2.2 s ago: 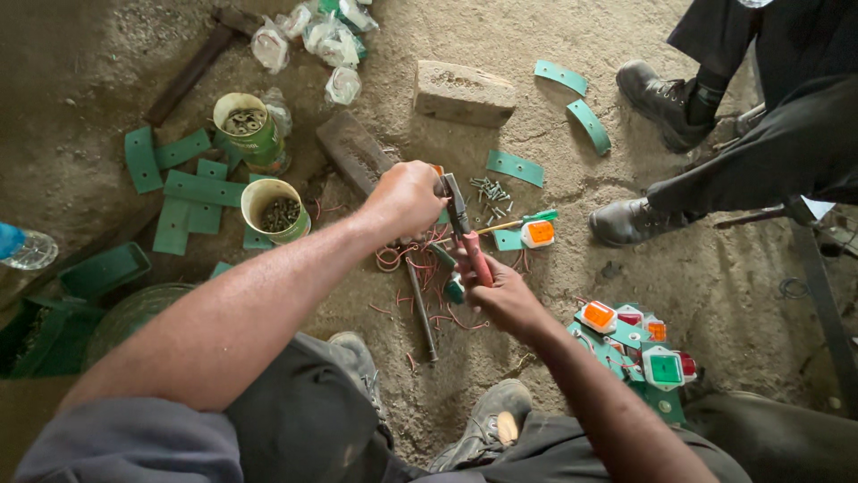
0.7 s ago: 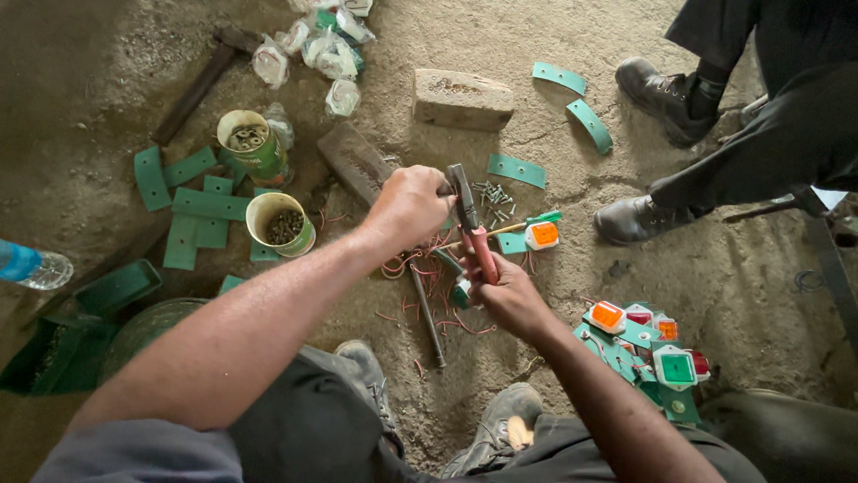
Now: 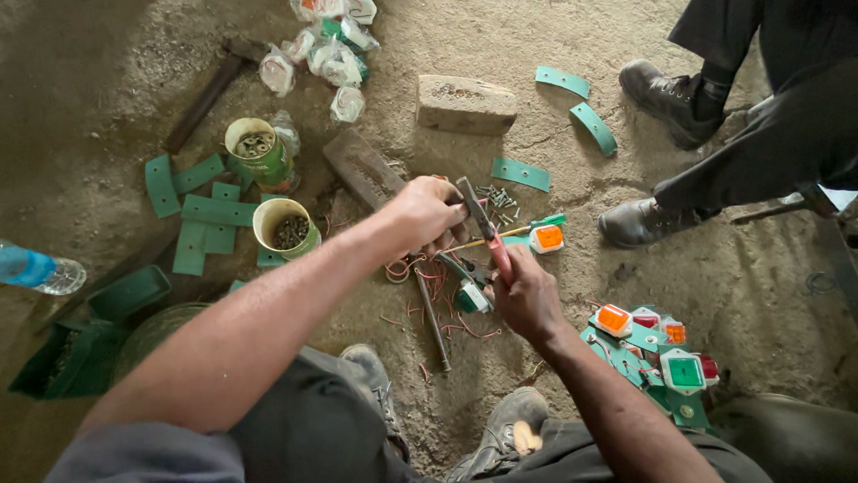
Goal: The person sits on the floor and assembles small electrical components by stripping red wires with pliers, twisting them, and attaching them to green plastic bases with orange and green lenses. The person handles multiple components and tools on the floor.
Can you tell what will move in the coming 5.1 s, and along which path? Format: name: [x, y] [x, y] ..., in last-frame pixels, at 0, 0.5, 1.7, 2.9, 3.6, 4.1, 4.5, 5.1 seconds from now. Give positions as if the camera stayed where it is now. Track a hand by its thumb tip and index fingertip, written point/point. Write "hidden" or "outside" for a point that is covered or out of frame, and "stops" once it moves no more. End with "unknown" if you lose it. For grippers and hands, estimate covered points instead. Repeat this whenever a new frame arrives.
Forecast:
red-handled pliers: [485, 231] [478, 244] [417, 364] stops
left hand: [461, 211]/[464, 224] [461, 187]/[457, 196] [387, 208]/[377, 204] [263, 265]/[257, 270] [225, 275]/[205, 280] [274, 100]/[263, 90] [337, 44]/[307, 8] [357, 32]/outside
right hand: [502, 268]/[496, 257] [498, 283]/[473, 248] [451, 273]/[452, 285] [628, 352]/[626, 351] [561, 322]/[564, 313] [339, 179]/[354, 127] [347, 170]/[362, 126] [346, 211]/[359, 170]

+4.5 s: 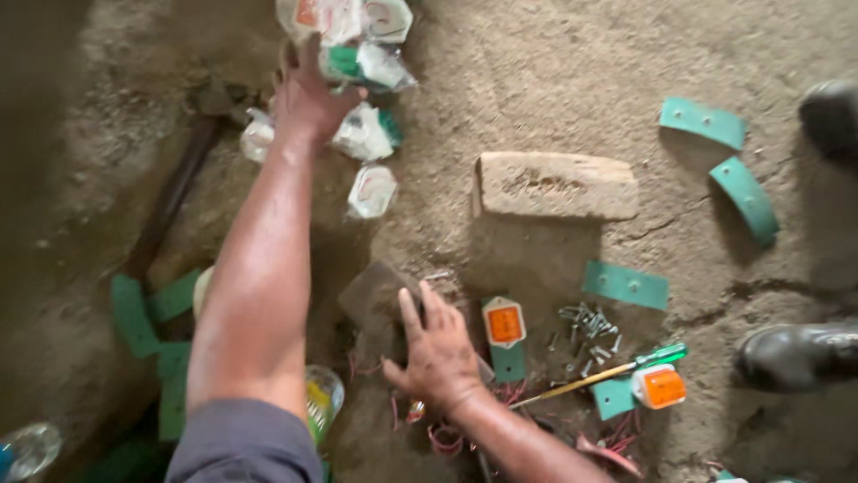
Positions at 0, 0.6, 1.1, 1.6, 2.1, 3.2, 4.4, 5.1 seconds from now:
bagged orange lamp: [314, 15] [314, 15] [314, 15] [314, 15] [351, 52] [407, 250] stops
bagged green and white lamp: [389, 18] [389, 18] [394, 40] [402, 101] [402, 101] [402, 101] hidden hidden
bagged white lamp: [386, 19] [386, 19] [386, 19] [382, 180] [344, 204] [344, 204] hidden hidden
bagged green and white lamp: [369, 66] [369, 66] [369, 66] [317, 225] [342, 278] [342, 278] hidden hidden
white lamp with green lens: [367, 131] [367, 131] [367, 131] [400, 244] [515, 288] stops
bagged white lamp with red wire: [371, 190] [371, 190] [371, 190] [429, 237] [469, 318] stops
bagged red and white lamp: [257, 137] [257, 137] [257, 137] [257, 137] [257, 137] [257, 137] [385, 274] [396, 270]
bagged white lamp: [299, 130] [299, 130] [299, 130] [299, 130] [299, 130] [304, 126] hidden [350, 262]
dark brown brick: [399, 317] [399, 317] [399, 317] [399, 317] [399, 317] [400, 348] [414, 390] [421, 387]
left hand: [365, 100]/[312, 36] [396, 54]/outside [389, 88]/[366, 30] [417, 233]/[411, 224] [394, 82]/[348, 33] [340, 143]/[300, 85] [389, 296]/[386, 265] [338, 231]/[316, 211]
right hand: [388, 364]/[410, 289] [386, 401]/[403, 336] [395, 402]/[407, 335] [390, 404]/[405, 332] [391, 401]/[405, 329] [390, 395]/[406, 321] [412, 432]/[385, 373] [422, 435]/[400, 365]

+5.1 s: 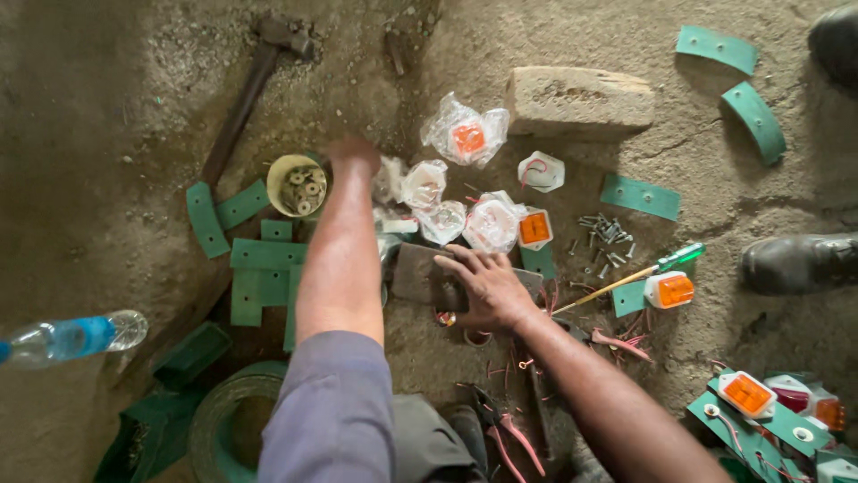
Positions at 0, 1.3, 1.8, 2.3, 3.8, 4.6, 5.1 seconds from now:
green plastic plate: [641, 197] [641, 197] [641, 197] [641, 197] [641, 197] [800, 125] [712, 61]
curved green plastic plate: [755, 121] [755, 121] [755, 121] [755, 121] [755, 121] [755, 121] [708, 56]
bagged orange lamp: [465, 134] [470, 164] [470, 179] [460, 162] hidden hidden hidden
bagged white lamp: [387, 178] [370, 165] stops
dark brown brick: [459, 279] [499, 283] stops
left hand: [375, 153]/[353, 134] [531, 189]/[517, 180] [541, 182]/[540, 181] [510, 173]/[506, 170] [591, 105]/[576, 64] [585, 115]/[564, 75] [562, 124]/[535, 83]
right hand: [459, 324]/[438, 257] [453, 315]/[454, 259] [459, 316]/[457, 275] [450, 312]/[450, 251] [623, 231]/[624, 234] [794, 147]/[846, 107] [700, 98]/[742, 47]

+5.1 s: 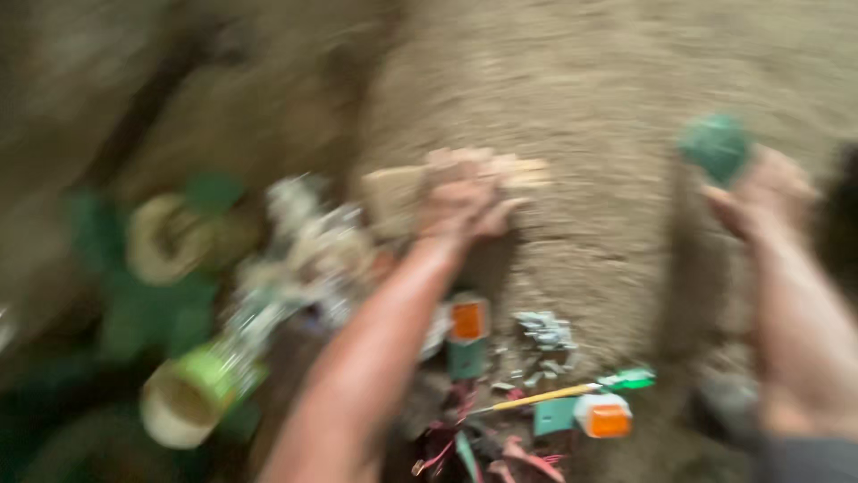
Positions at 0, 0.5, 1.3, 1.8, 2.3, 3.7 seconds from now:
green plastic plate: [715, 148] [603, 355] [370, 437] [316, 395] [384, 371] [329, 419]
curved green plastic plate: [711, 142] [622, 350] [410, 417] [330, 372] hidden hidden
curved green plastic plate: [717, 140] [594, 352] [342, 462] [300, 414] hidden hidden
green plastic plate: hidden [203, 446] [203, 446] [203, 446] [203, 446] [214, 462]
left hand: [529, 200]/[506, 149] [505, 182]/[487, 135] outside/[352, 455] [338, 439]/[291, 398] [378, 403]/[352, 370] [282, 405]/[272, 400]
right hand: [695, 186]/[749, 140] [598, 249]/[621, 219] outside/[377, 476] outside/[420, 465] outside/[719, 469] outside

